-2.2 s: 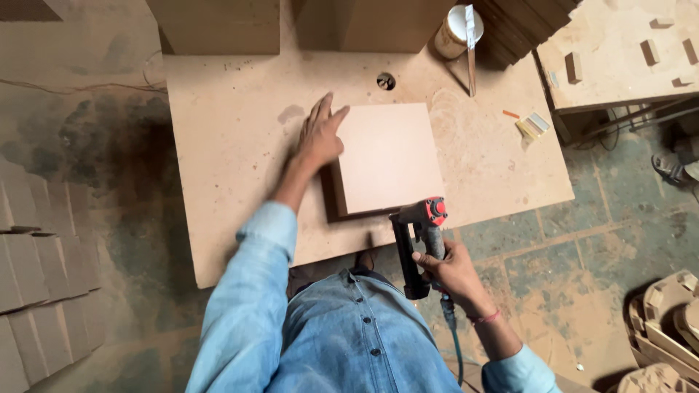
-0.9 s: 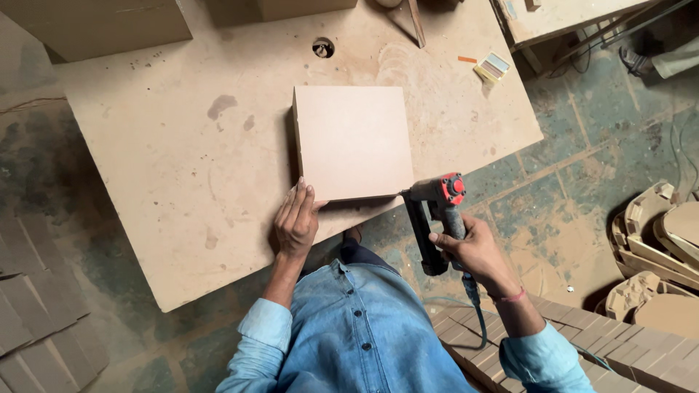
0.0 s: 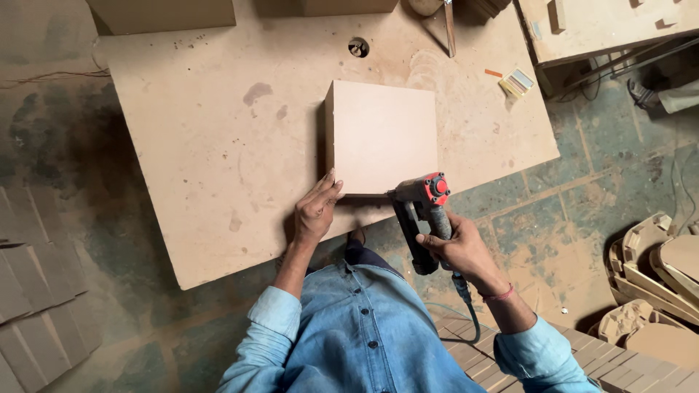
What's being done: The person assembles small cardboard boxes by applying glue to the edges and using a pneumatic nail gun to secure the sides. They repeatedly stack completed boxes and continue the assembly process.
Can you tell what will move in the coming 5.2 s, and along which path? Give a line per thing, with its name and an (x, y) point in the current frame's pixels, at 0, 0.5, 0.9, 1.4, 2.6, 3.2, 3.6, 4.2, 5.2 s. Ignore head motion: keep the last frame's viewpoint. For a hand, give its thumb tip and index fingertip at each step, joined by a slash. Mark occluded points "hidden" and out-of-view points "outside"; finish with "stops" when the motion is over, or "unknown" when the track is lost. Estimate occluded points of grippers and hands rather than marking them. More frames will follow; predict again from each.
red and grey pneumatic nail gun: (425, 216) (423, 220) (386, 215) (398, 224) (456, 226) (430, 222) (416, 221) (376, 213) (403, 227)
left hand: (336, 192)/(341, 180) (337, 192)/(343, 180) (329, 197)/(341, 182) (320, 189)/(333, 165) (347, 192)/(332, 169) (343, 191)/(336, 171) (335, 188)/(339, 174) (320, 189)/(336, 172) (336, 147)/(343, 128)
right hand: (418, 237)/(420, 223) (413, 238)/(421, 235) (378, 237)/(381, 225) (391, 244)/(403, 244) (448, 243)/(449, 236) (423, 242)/(430, 239) (408, 240)/(417, 239) (368, 234)/(372, 219) (394, 245)/(404, 247)

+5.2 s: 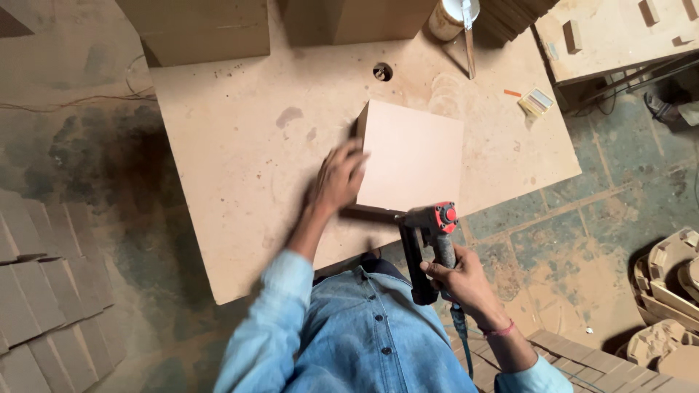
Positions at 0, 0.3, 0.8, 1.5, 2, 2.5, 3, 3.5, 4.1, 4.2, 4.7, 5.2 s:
square fibreboard box: (406, 163) (407, 156) (394, 162) (395, 162) (395, 161) (396, 160) (396, 160) (395, 161) (394, 160) (394, 160) (394, 158) (388, 156)
red and grey pneumatic nail gun: (431, 246) (447, 234) (491, 236) (466, 235) (443, 234) (406, 232) (405, 232) (504, 178) (480, 126) (479, 123) (490, 125) (490, 125)
left hand: (364, 168)/(371, 150) (370, 126)/(378, 97) (364, 216)/(358, 203) (363, 216)/(356, 203) (356, 213)/(358, 201) (336, 222)/(358, 202) (335, 220)/(359, 201) (359, 214)/(351, 202) (362, 215)/(343, 212) (360, 213)/(344, 213) (350, 205)/(349, 209) (333, 230)/(323, 227)
right hand: (423, 263)/(433, 265) (439, 245)/(448, 247) (481, 253)/(487, 254) (459, 257)/(464, 253) (439, 256)/(440, 243) (404, 255)/(409, 246) (406, 256)/(407, 242) (496, 183)/(499, 182) (484, 129)/(484, 128) (477, 123)/(488, 113) (416, 114)/(422, 94) (421, 112)/(425, 100)

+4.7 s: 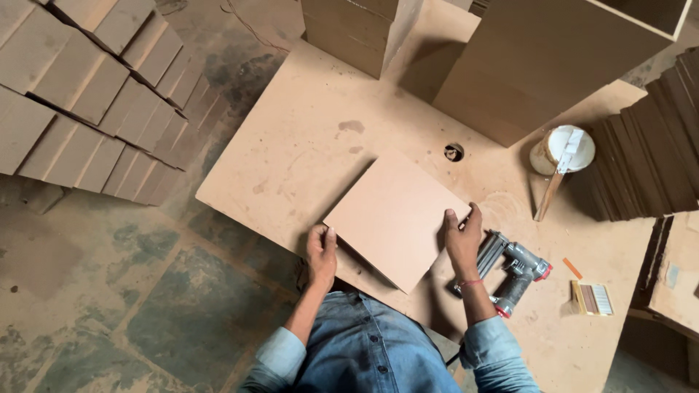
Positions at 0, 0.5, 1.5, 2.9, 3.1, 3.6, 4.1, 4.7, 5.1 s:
square fibreboard box: (396, 223) (402, 224) (372, 198) (364, 195) (363, 193) (364, 193) (369, 198) (371, 213) (373, 212)
flat glue spreader stick: (559, 174) (559, 174) (559, 174) (414, 273) (453, 211) (442, 213) (406, 291) (333, 277) (351, 289)
left hand: (333, 226)/(332, 231) (308, 234)/(304, 225) (320, 203)/(314, 194) (312, 183)/(314, 171) (313, 180)/(315, 168) (314, 179)/(315, 167) (318, 188)/(314, 178) (312, 214)/(340, 197) (315, 214)/(332, 201)
right hand: (450, 208)/(473, 200) (454, 210)/(472, 207) (469, 232)/(488, 220) (437, 292)/(424, 262) (451, 229)/(449, 206) (444, 232)/(440, 208) (411, 310)/(414, 288) (325, 308)/(342, 281) (346, 301)/(362, 290)

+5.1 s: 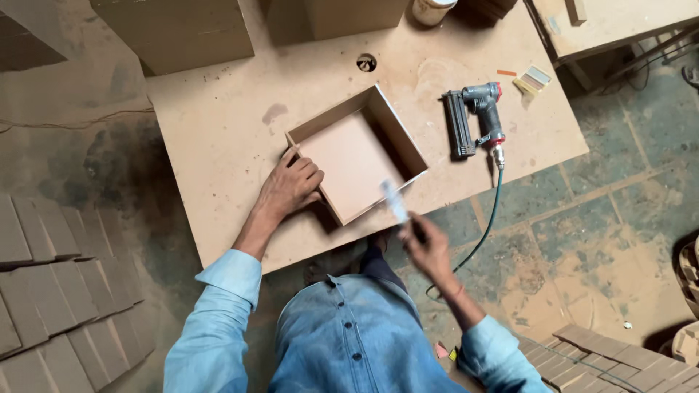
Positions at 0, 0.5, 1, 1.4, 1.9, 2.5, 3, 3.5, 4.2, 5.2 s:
square fibreboard box: (357, 154) (357, 154) (342, 154) (347, 173) (346, 167) (349, 159) (349, 159) (364, 168) (367, 168) (355, 177)
flat glue spreader stick: (404, 216) (367, 233) (476, 72) outside (459, 12) (430, 197) (401, 218) (423, 231) (349, 243) outside
left hand: (316, 199)/(320, 177) (315, 199)/(318, 178) (356, 212)/(342, 206) (384, 214)/(372, 215) (381, 206)/(373, 203) (314, 223)/(306, 210) (300, 210)/(299, 182) (371, 221)/(358, 215) (271, 231)/(261, 220) (336, 234)/(350, 209)
right hand: (402, 232)/(405, 213) (380, 263)/(371, 230) (487, 106)/(483, 83) outside (463, 13)/(455, 10) (438, 205)/(435, 189) (411, 240)/(403, 217) (423, 246)/(428, 230) (361, 273)/(358, 245) outside

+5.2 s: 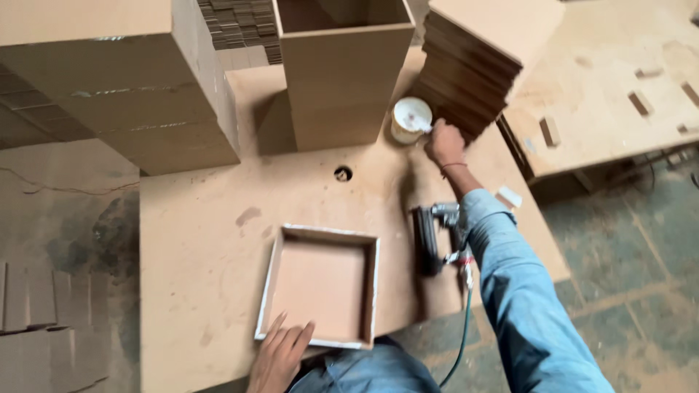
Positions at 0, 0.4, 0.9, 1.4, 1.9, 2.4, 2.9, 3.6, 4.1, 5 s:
square fibreboard box: (320, 286) (321, 276) (329, 263) (326, 269) (332, 260) stops
red and grey pneumatic nail gun: (440, 235) (440, 235) (440, 235) (440, 235) (440, 235) (440, 235) (440, 235) (440, 235) (443, 231) (425, 336)
flat glue spreader stick: (429, 129) (431, 147) stops
flat square fibreboard panel: (500, 20) (504, 3) (490, 72) (342, 260) (322, 272) (323, 269) (328, 267) (330, 262) (330, 260) (322, 268)
left hand: (293, 347)/(310, 322) (309, 333)/(315, 312) (333, 321)/(322, 301) (332, 328)/(281, 281) (319, 314)/(283, 283) (315, 316)/(281, 289) (313, 319)/(284, 290) (299, 321)/(284, 295) (297, 322)/(281, 294) (310, 321)/(295, 293)
right hand: (428, 132)/(434, 123) (461, 49)/(483, 20) (516, 118)/(512, 128) (400, 254)/(400, 243) (369, 259)/(373, 243) (366, 264)/(382, 240) (385, 303)/(388, 282) (387, 304)/(390, 287) (442, 246)/(457, 233) (417, 363)/(428, 357)

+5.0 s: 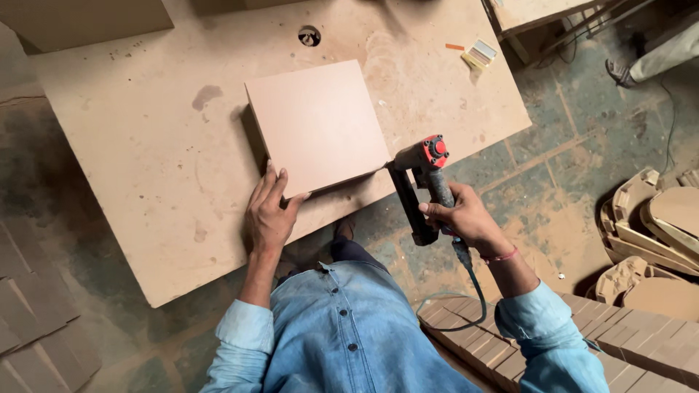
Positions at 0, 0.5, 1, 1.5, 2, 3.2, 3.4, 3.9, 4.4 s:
red and grey pneumatic nail gun: (424, 183) (423, 185) (382, 196) (368, 203) (339, 209) (415, 187) (414, 186) (382, 198) (375, 204)
left hand: (306, 196)/(284, 170) (310, 197)/(288, 171) (295, 198)/(289, 176) (296, 197)/(292, 177) (281, 213)/(295, 178) (295, 203)/(285, 188) stops
right hand: (421, 206)/(428, 201) (417, 208)/(423, 200) (384, 222)/(388, 212) (368, 229)/(374, 220) (344, 237)/(347, 224) (413, 211)/(412, 196) (410, 211)/(411, 197) (385, 224)/(390, 213) (376, 231)/(381, 220)

